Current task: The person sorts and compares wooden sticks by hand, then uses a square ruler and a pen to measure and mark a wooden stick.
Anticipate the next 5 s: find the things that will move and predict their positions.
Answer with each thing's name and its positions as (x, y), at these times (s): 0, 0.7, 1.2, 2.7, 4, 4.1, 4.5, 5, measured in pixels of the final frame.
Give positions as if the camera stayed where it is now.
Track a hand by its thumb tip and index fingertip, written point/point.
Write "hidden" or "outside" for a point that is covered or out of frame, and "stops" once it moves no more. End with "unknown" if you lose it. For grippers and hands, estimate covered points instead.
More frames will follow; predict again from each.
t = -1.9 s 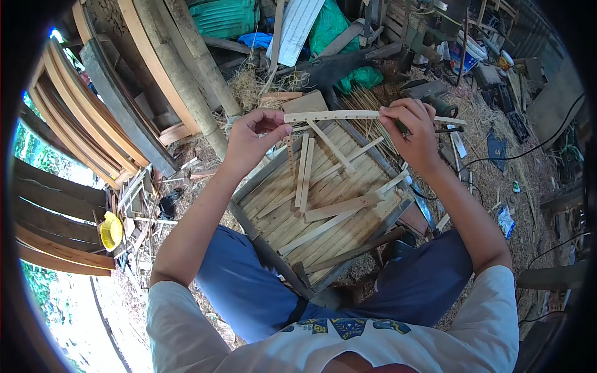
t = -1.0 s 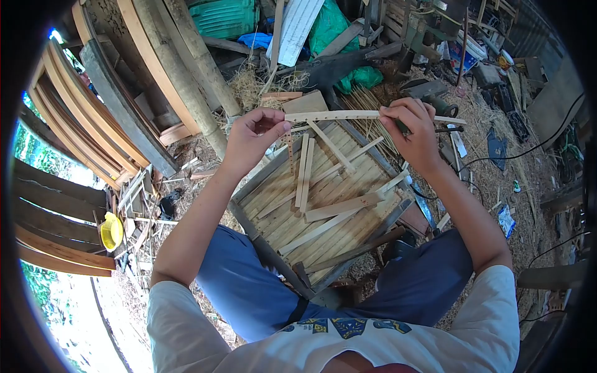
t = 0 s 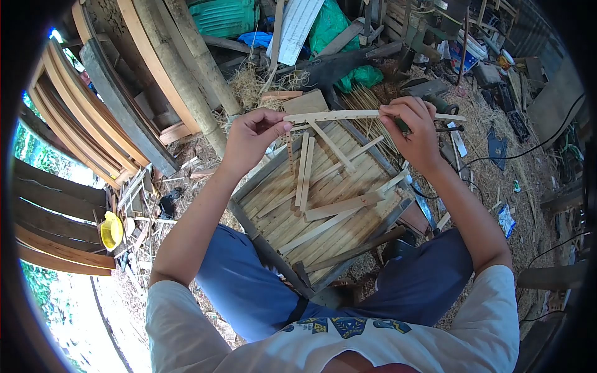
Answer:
long wooden stick with drilled holes: (373, 114) (368, 113) (366, 111) (365, 112) (368, 124) (369, 125) (345, 115) (292, 107)
short wooden stick with drilled holes: (290, 152) (287, 153) (286, 153) (287, 156) (270, 199) stops
left hand: (287, 126)/(287, 118) (276, 126)/(277, 119) (276, 126)/(277, 120) (275, 128)/(274, 122) (286, 141)/(286, 127) (287, 142)/(288, 132) (277, 129)/(278, 123) (238, 118)/(241, 119)
right hand: (385, 119)/(385, 111) (385, 119)/(381, 106) (389, 117)/(384, 108) (388, 116)/(384, 109) (385, 128)/(378, 118) (385, 130)/(377, 120) (396, 142)/(393, 122) (358, 218)/(351, 201)

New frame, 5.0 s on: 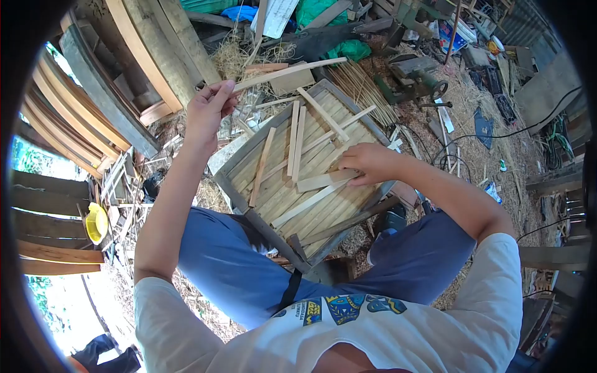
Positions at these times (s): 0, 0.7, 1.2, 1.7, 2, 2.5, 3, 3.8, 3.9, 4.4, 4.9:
long wooden stick with drilled holes: (285, 72) (271, 49) (289, 56) (338, 111) (349, 132) (277, 60) (253, 55) (268, 66) (270, 63) (310, 61) (391, 66)
wide flat wooden slat: (331, 178) (309, 146) (291, 137) (308, 124) stops
long pale wooden strip: (334, 186) (309, 144) (290, 139) stops
hammer with wooden handle: (338, 227) (338, 227) (338, 227) (338, 227) (335, 228) (328, 166) (280, 129) (270, 136) (269, 136) (276, 122) (276, 122)
left hand: (228, 84)/(230, 86) (193, 84)/(198, 83) (193, 95)/(196, 90) (249, 115)/(251, 114) (274, 128)/(275, 130) (200, 95)/(206, 97) (172, 104)/(176, 103) (167, 113)/(167, 106) (168, 113)/(168, 107) (200, 113)/(194, 98) (287, 107)/(284, 91)
right hand: (353, 187)/(345, 170) (333, 144)/(319, 131) (310, 138)/(300, 121) (352, 201)/(352, 191) (360, 226)/(359, 213) (356, 176)/(355, 165) (305, 128)/(301, 119) (290, 123)/(282, 117) (288, 117)/(281, 111) (335, 53)/(319, 51) (433, 52)/(424, 55)

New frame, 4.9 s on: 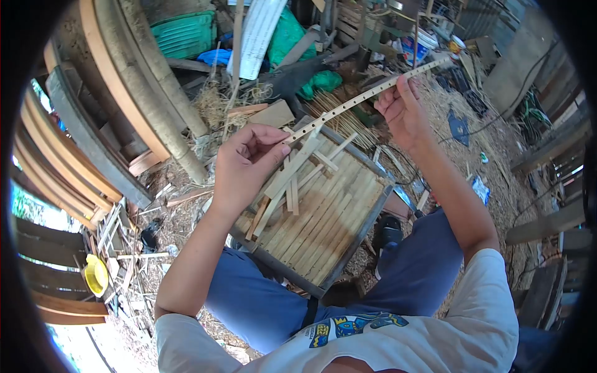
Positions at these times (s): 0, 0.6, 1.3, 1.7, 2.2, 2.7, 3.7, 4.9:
long wooden stick with drilled holes: (366, 95) (404, 136) (395, 181) (386, 180) (374, 182) stops
steel try square with red handle: hidden hidden hidden hidden hidden hidden (448, 200) (444, 214)
left hand: (286, 150)/(281, 136) (353, 190)/(353, 174) (356, 225)/(354, 218) (353, 226)/(353, 218) (364, 224)/(361, 210) (444, 193)/(438, 191) (417, 198)/(415, 199) (404, 199)/(402, 202)
right hand: (401, 78)/(394, 82) (430, 124)/(426, 126) (421, 176)/(421, 181) (430, 186)/(429, 191) (430, 189)/(427, 190) (466, 188)/(462, 190) (434, 209)/(441, 210) (434, 227)/(441, 225)

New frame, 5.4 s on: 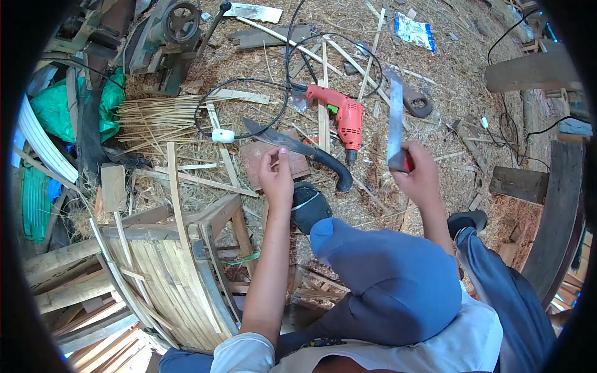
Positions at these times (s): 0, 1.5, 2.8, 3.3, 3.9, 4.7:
long wooden stick with drilled holes: (183, 238) (183, 238) (211, 260) (224, 280) (223, 281) (209, 282)
steel try square with red handle: (396, 135) (264, 135) (110, 319) (133, 271) (156, 273) (162, 280)
black pen: hidden (333, 39) (94, 353) (122, 292) (144, 280) (146, 287)
left hand: (282, 149)/(285, 149) (262, 136)/(273, 144) (224, 341)/(214, 338) (220, 343)/(212, 342) (219, 345)/(213, 344) (202, 351)/(193, 347)
right hand: (392, 166)/(398, 148) (323, 52)/(322, 52) (125, 354)/(121, 352) (154, 301)/(148, 299) (181, 297)/(168, 288) (186, 304)/(172, 296)

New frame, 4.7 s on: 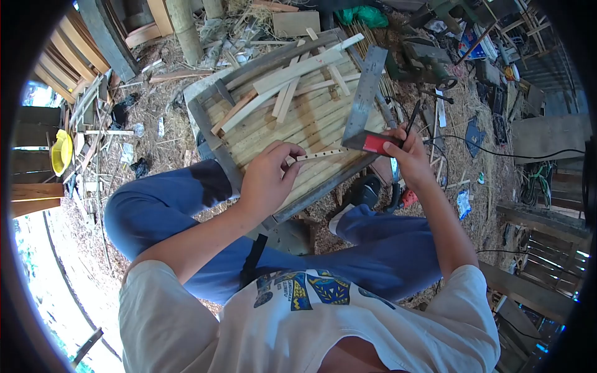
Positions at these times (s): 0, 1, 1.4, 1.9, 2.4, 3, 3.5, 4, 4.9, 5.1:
long wooden stick with drilled holes: (343, 151) (355, 152) (367, 148) (360, 148) (352, 152) (342, 151) (355, 151) (352, 156) (356, 142) (355, 142)
steel try square with red handle: (360, 114) (325, 144) (322, 151) (319, 150) (305, 159) (289, 145) (271, 160) (266, 153) stops
black pen: (411, 121) (366, 160) (347, 174) (387, 138) (361, 142) (367, 137) (359, 144) (351, 151) (354, 140) (356, 139)
left hand: (300, 166)/(300, 154) (296, 161)/(298, 154) (301, 163)/(297, 153) (295, 161)/(293, 149) (290, 160)/(291, 147) (264, 140)/(265, 131) (242, 144)/(247, 144) (262, 147)/(239, 142) (248, 149)/(241, 147) (249, 153)/(244, 152)
right hand: (385, 146)/(396, 137) (332, 191)/(353, 180) (317, 200)/(334, 190) (363, 148)/(374, 150) (346, 159)/(354, 144) (351, 147)/(366, 147) (349, 149)/(355, 142) (353, 153)/(347, 145) (362, 146)/(348, 136) (363, 145)/(352, 136)

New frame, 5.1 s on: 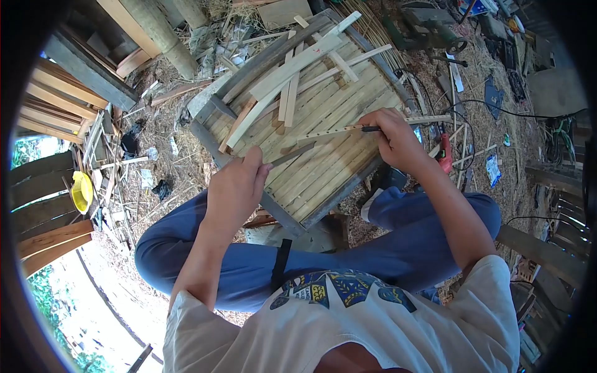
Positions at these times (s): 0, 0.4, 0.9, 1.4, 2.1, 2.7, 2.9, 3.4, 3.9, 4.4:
long wooden stick with drilled holes: (373, 126) (372, 125) (370, 129) (376, 130) (374, 130) (369, 130) (370, 130) (396, 111) (403, 115) (411, 110)
steel try square with red handle: (275, 162) (275, 164) (282, 173) (287, 176) (288, 180) (285, 177) (284, 177) (275, 162) (290, 144) (298, 144)
black pen: (373, 129) (374, 132) (369, 143) (376, 141) (370, 141) (359, 139) (360, 136) (387, 110) (392, 123) (391, 112)
left hand: (262, 166)/(256, 166) (277, 166)/(272, 159) (295, 173)/(284, 168) (300, 180)/(291, 158) (300, 183)/(296, 167) (296, 181)/(291, 168) (295, 179)/(285, 164) (275, 140)/(277, 145) (297, 140)/(290, 128) (299, 138)/(300, 122)
right hand: (382, 134)/(368, 126) (380, 133)/(369, 123) (376, 142)/(362, 129) (375, 140)/(371, 132) (364, 145)/(371, 138) (354, 144)/(355, 134) (355, 142)/(356, 132) (382, 118)/(388, 112) (393, 127)/(396, 116) (392, 118)/(397, 112)

